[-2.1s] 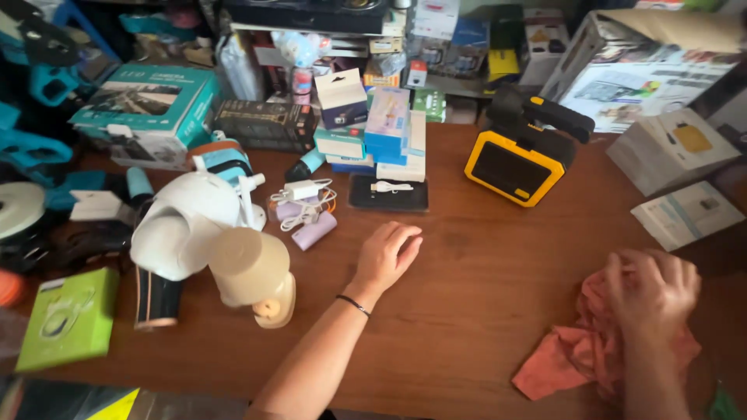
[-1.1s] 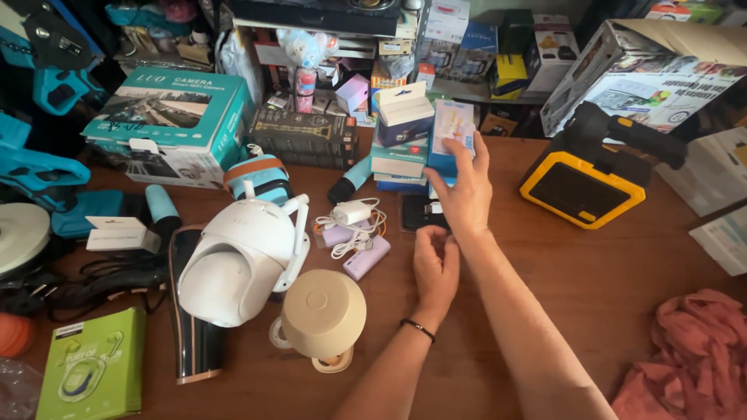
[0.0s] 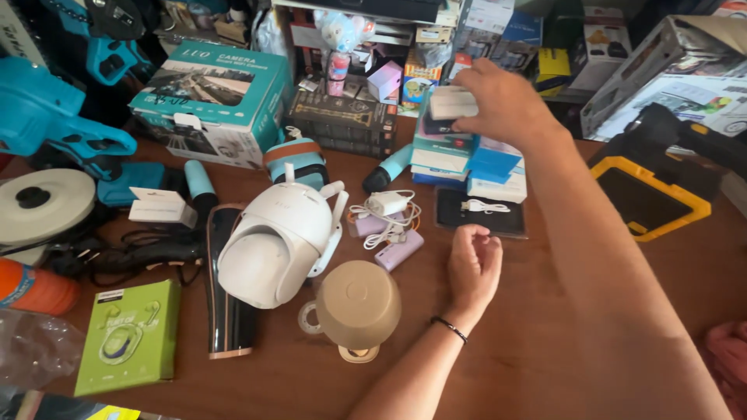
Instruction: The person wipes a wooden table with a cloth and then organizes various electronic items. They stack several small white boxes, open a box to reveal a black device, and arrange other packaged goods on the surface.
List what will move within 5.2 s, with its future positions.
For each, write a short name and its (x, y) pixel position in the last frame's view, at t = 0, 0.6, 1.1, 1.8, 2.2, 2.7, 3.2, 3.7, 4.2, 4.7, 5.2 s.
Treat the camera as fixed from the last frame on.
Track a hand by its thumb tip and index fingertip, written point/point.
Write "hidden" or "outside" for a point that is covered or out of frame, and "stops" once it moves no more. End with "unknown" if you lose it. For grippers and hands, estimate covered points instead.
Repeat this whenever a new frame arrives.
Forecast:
small white and navy box with hang tab: (451, 108) (361, 191) (334, 189) stops
pair of blue and lilac boxes: (497, 154) (497, 154) (497, 154) (494, 131) (526, 169) (518, 265) (495, 267) (499, 262) (498, 264) (503, 270) (511, 276)
single blue and lilac box: hidden hidden hidden hidden (487, 150) (487, 150) (487, 150) (498, 149) (508, 157) (549, 271) (537, 270)
left hand: (492, 239)/(485, 234) (476, 241)/(475, 227) (484, 241)/(479, 232) (482, 244)/(475, 238) (484, 243)/(483, 240) (516, 260)/(495, 232) (486, 254)/(495, 240) (483, 247)/(496, 241) (483, 247)/(492, 244) (487, 250)/(499, 245) (505, 263)/(516, 256)
right hand: (459, 129)/(457, 84) (370, 191)/(356, 175) (447, 157)/(478, 116) (463, 168)/(482, 134) (517, 208)/(540, 177) (502, 323)/(519, 293) (530, 182)/(559, 145) (485, 181)/(490, 161) (503, 188)/(525, 160) (554, 316)/(576, 297) (536, 333)/(593, 264)

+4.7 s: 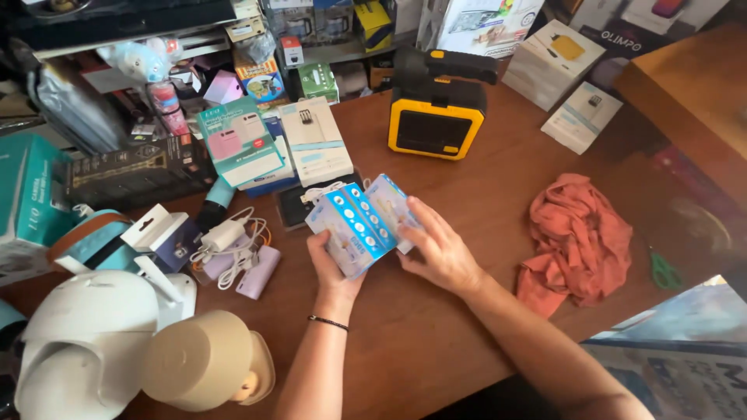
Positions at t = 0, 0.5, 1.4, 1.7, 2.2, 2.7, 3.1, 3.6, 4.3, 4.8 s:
pair of blue and lilac boxes: (351, 230) (358, 232) (397, 244) (394, 237) (421, 227) (537, 105) (513, 89) (514, 86) (517, 76) (513, 90)
single blue and lilac box: (393, 210) (389, 213) (393, 207) (388, 205) (411, 187) (554, 82) (526, 73) (526, 70) (531, 61) (527, 74)
left hand: (324, 222)/(342, 210) (346, 224)/(360, 212) (403, 273)/(364, 195) (402, 274)/(366, 199) (409, 273)/(364, 197) (400, 255)/(383, 210) (398, 247)/(391, 210) (394, 246)/(391, 213) stops
right hand: (397, 248)/(398, 226) (388, 269)/(408, 191) (391, 289)/(412, 186) (395, 286)/(406, 190) (419, 270)/(437, 172) (507, 129)/(568, 89) (491, 112)/(541, 76) (498, 114)/(539, 75) (493, 106)/(546, 64) (492, 111)/(544, 77)

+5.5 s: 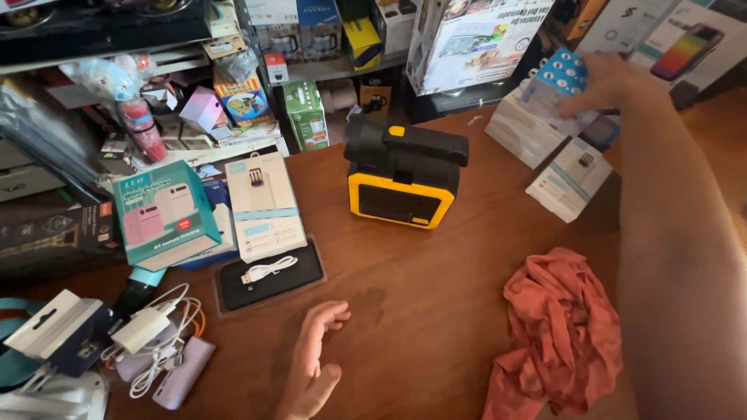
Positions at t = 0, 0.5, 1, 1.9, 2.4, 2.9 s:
pair of blue and lilac boxes: (553, 91) (553, 86) (575, 90) stops
single blue and lilac box: (567, 70) (568, 67) (592, 65) stops
white power bank box with light blue stripe: (265, 207) (265, 207) (265, 207) (277, 223) (408, 309) (571, 239)
left hand: (331, 369)/(345, 307) (335, 368)/(348, 306) (315, 347)/(328, 328) (292, 339)/(320, 351) (297, 325)/(324, 343) (284, 337)/(320, 345)
right hand: (560, 116)/(582, 58) (554, 108)/(593, 54) (384, 220)/(387, 146) (299, 231)/(310, 215) (461, 331)/(452, 307) (588, 271)/(589, 264)

